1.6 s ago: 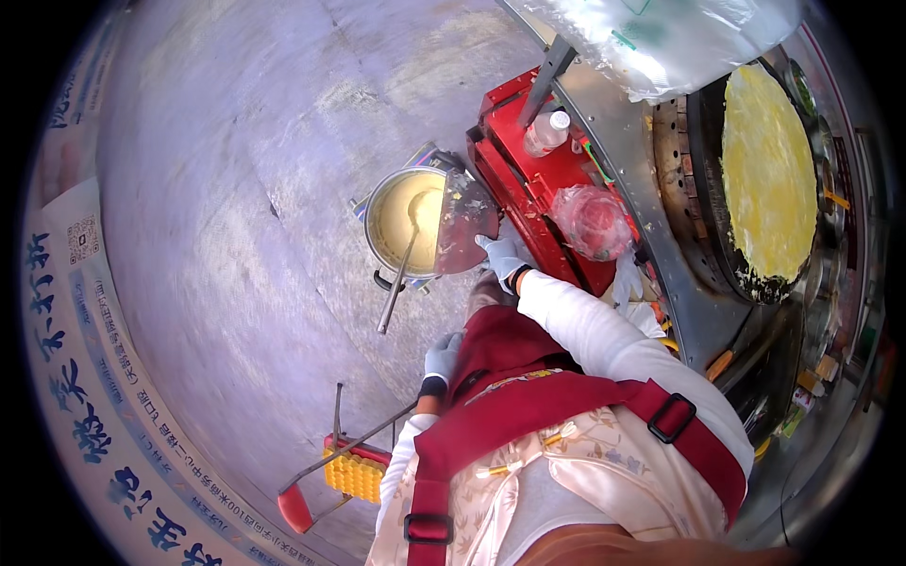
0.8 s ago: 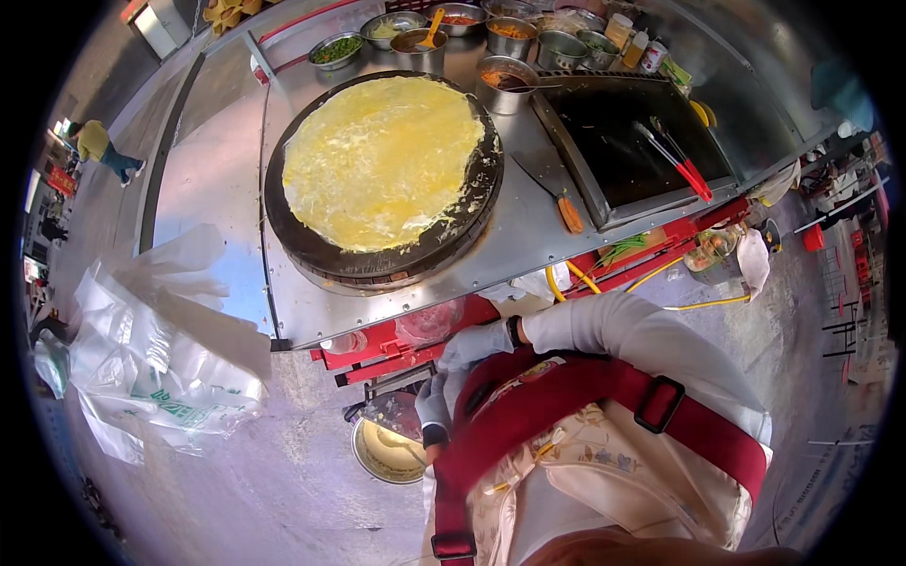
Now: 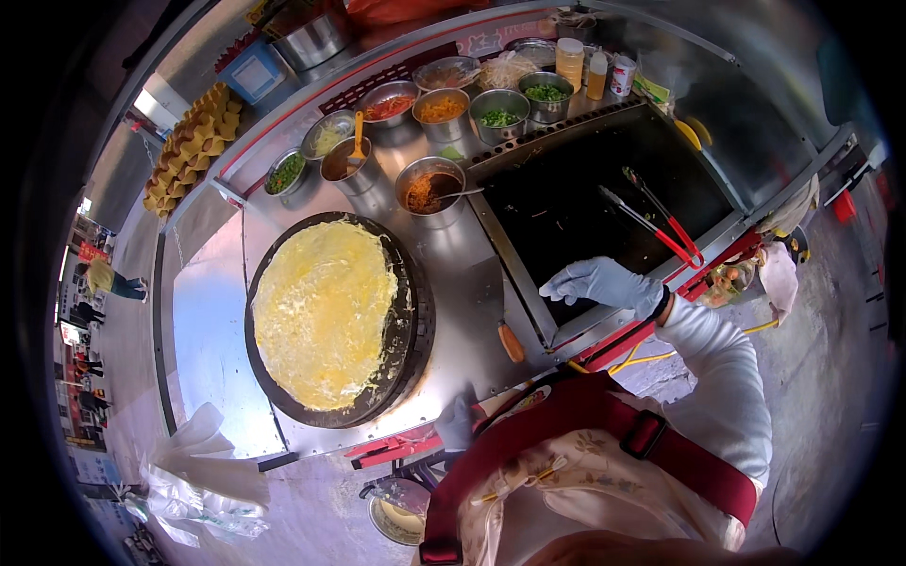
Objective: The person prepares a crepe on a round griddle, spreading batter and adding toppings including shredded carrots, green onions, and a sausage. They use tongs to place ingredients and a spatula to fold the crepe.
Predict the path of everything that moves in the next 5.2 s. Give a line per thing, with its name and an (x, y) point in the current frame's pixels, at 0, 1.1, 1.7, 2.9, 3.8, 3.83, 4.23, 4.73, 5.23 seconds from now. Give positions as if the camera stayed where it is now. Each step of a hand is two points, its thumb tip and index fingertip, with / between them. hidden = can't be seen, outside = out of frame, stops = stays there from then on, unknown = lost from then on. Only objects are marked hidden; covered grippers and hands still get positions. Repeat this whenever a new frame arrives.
metal tongs with red handles: (655, 221) (515, 198) (323, 147) (344, 140) (338, 127) (339, 135) (342, 135) (344, 125) (346, 123)
left hand: (459, 398)/(469, 396) (315, 434)/(305, 429) (317, 445)/(311, 443) (319, 447)/(308, 445) (322, 447)/(308, 445) (322, 447)/(308, 445) (319, 444)/(308, 441) (318, 445)/(308, 442) (314, 438)/(303, 436)
right hand: (562, 292)/(548, 287) (540, 187)/(506, 194) (347, 141)/(349, 134) (368, 147)/(369, 137) (363, 129)/(372, 124) (363, 131)/(371, 125) (366, 136)/(374, 129) (372, 130)/(377, 122) (378, 126)/(382, 122)

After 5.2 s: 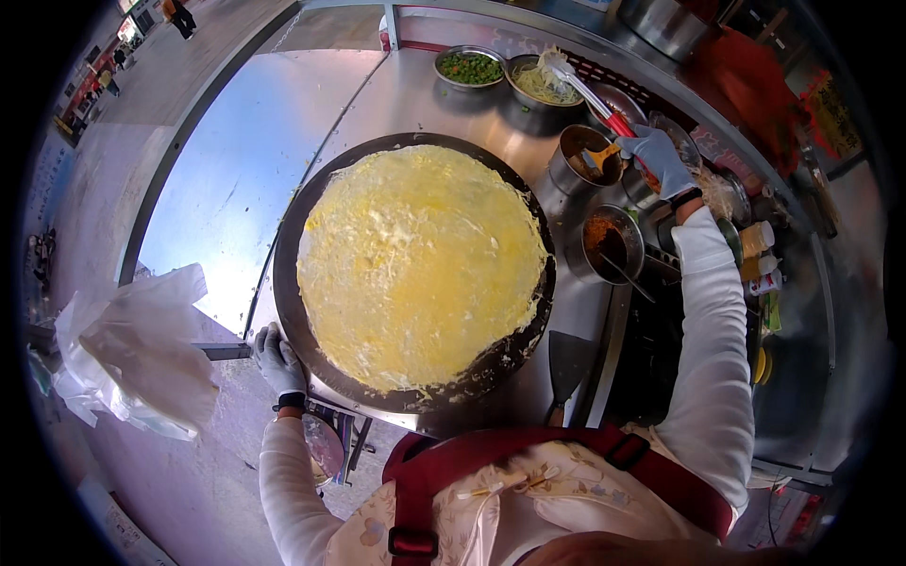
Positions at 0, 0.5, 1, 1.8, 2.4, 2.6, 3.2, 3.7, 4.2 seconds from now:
metal tongs with red handles: (597, 106) (470, 202) (451, 244) (488, 283) (537, 328) (605, 219) (630, 134) (649, 131) (656, 124)
bunch of pale shredded potato: (552, 67) (405, 266) (405, 266) (404, 269) stops
bunch of shredded carrot: hidden hidden hidden hidden hidden hidden (613, 116) (619, 111) (621, 99)
left hand: (284, 344)/(272, 330) (290, 335)/(279, 319) (292, 335)/(281, 319) (294, 333)/(287, 320) (287, 338)/(280, 321) (284, 340)/(278, 326) (262, 347)/(255, 336) (256, 340)/(255, 328) (280, 341)/(268, 326)
right hand: (615, 138)/(616, 135) (534, 266)/(531, 229) (509, 296)/(512, 258) (547, 332)/(549, 294) (594, 373)/(599, 327) (644, 287)/(657, 241) (651, 152)/(659, 141) (667, 159)/(675, 162) (675, 157)/(684, 151)

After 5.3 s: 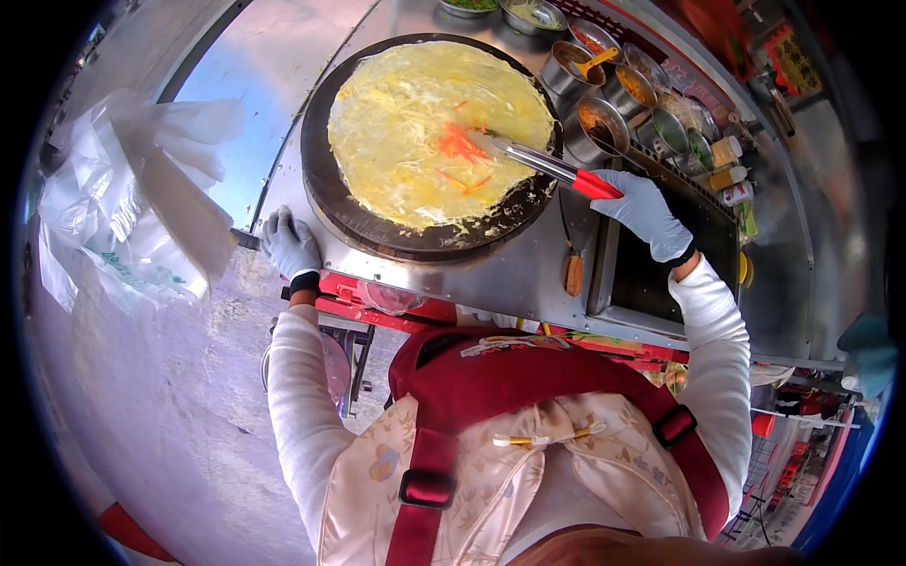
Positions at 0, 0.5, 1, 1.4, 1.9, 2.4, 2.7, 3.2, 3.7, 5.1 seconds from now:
metal tongs with red handles: (546, 164) (519, 133) (450, 93) (514, 144) (550, 171) (463, 102) (497, 123) (520, 166) (506, 176) (589, 210)
bunch of shredded carrot: (459, 144) (441, 134) (445, 133) (423, 124) (437, 132) stops
right hand: (597, 207)/(596, 174) (569, 176)/(570, 144) (502, 124)/(508, 101) (568, 183)/(571, 153) (596, 219)/(599, 184) (517, 138)/(521, 112) (552, 165)/(555, 139) (563, 219)/(569, 190) (542, 234)/(551, 208) (570, 238)/(569, 229)

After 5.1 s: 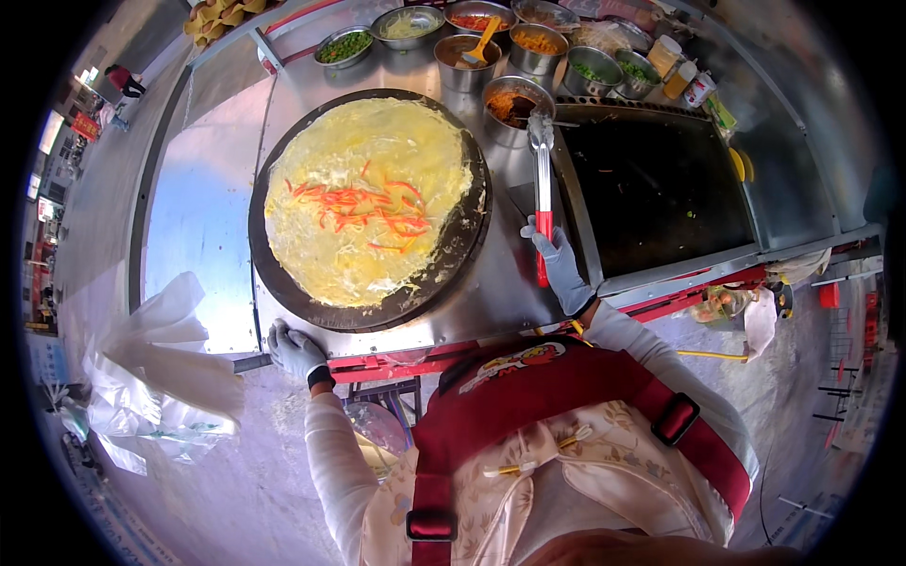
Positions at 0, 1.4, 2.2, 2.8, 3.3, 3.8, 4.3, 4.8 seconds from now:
metal tongs with red handles: (542, 195) (534, 219) (508, 202) (478, 201) (458, 199) (417, 182) (356, 154) (357, 170)
right hand: (535, 233)/(532, 222) (528, 272)/(528, 261) (549, 261)/(547, 237) (547, 227)/(539, 194) (534, 221)/(527, 189) (485, 199)/(481, 170) (412, 166)/(414, 139) (412, 198)/(420, 163)

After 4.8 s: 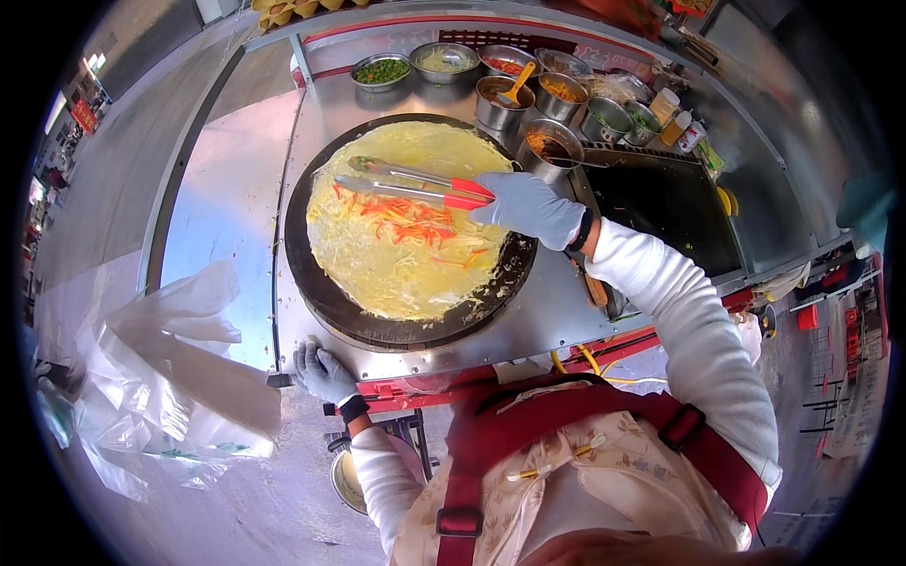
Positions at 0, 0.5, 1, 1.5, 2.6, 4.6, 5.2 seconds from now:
metal tongs with red handles: (416, 185) (563, 183) (640, 121) (571, 96) (478, 145) (462, 187) (443, 181)
bunch of orange pickled vegetable bits: hidden hidden hidden (563, 91) (414, 153) (405, 217) (405, 217)
left hand: (316, 353)/(308, 343) (545, 342)/(543, 329) (555, 311)/(558, 298) (538, 330)/(541, 335) (580, 310)/(575, 300) (592, 319)/(588, 314) (581, 324)/(580, 322)
right hand: (472, 216)/(475, 186) (610, 223)/(606, 192) (664, 146)/(665, 134) (590, 111)/(597, 106) (533, 154)/(533, 152) (529, 206)/(523, 183) (506, 209)/(501, 182)

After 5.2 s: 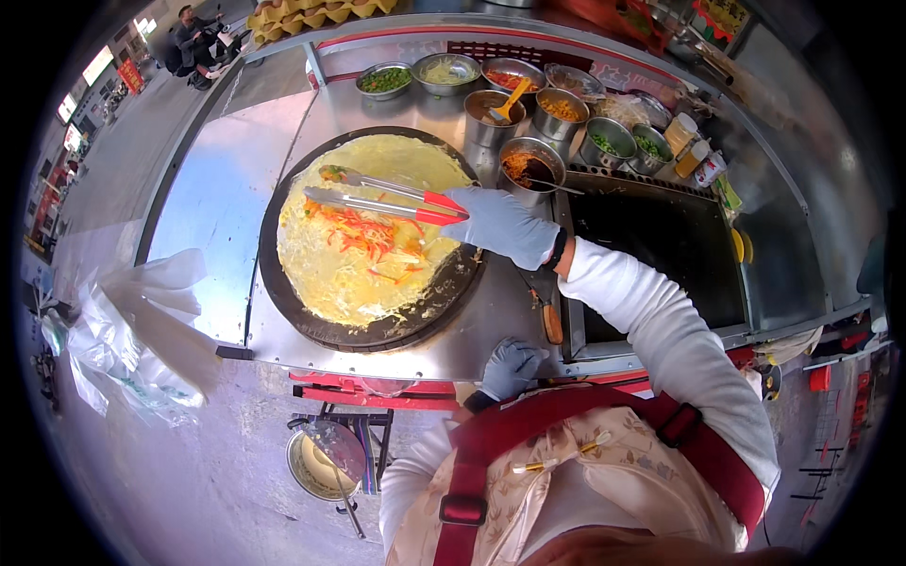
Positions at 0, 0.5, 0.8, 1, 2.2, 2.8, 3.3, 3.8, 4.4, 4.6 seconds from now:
metal tongs with red handles: (389, 198) (435, 191) (638, 145) (638, 149) (637, 154) (464, 146) (398, 186) (453, 208) (576, 188) (669, 157)
bunch of chopped green onions: hidden hidden hidden (608, 141) (613, 136) (392, 148) (342, 195) (348, 203) stops
left hand: (539, 360)/(539, 357) (492, 357)/(499, 346) (488, 365)/(497, 353) (486, 362)/(495, 349) (493, 359)/(500, 353) (506, 364)/(508, 355) (341, 392)/(338, 383) (434, 398)/(435, 387) (495, 347)/(499, 336) (493, 345)/(499, 335)
right hand: (448, 231)/(452, 202) (484, 228)/(491, 206) (660, 176)/(667, 169) (662, 168)/(671, 164) (661, 175)/(666, 166) (530, 165)/(524, 145) (454, 199)/(457, 170) (519, 235)/(517, 199) (619, 231)/(624, 200) (687, 190)/(695, 182)

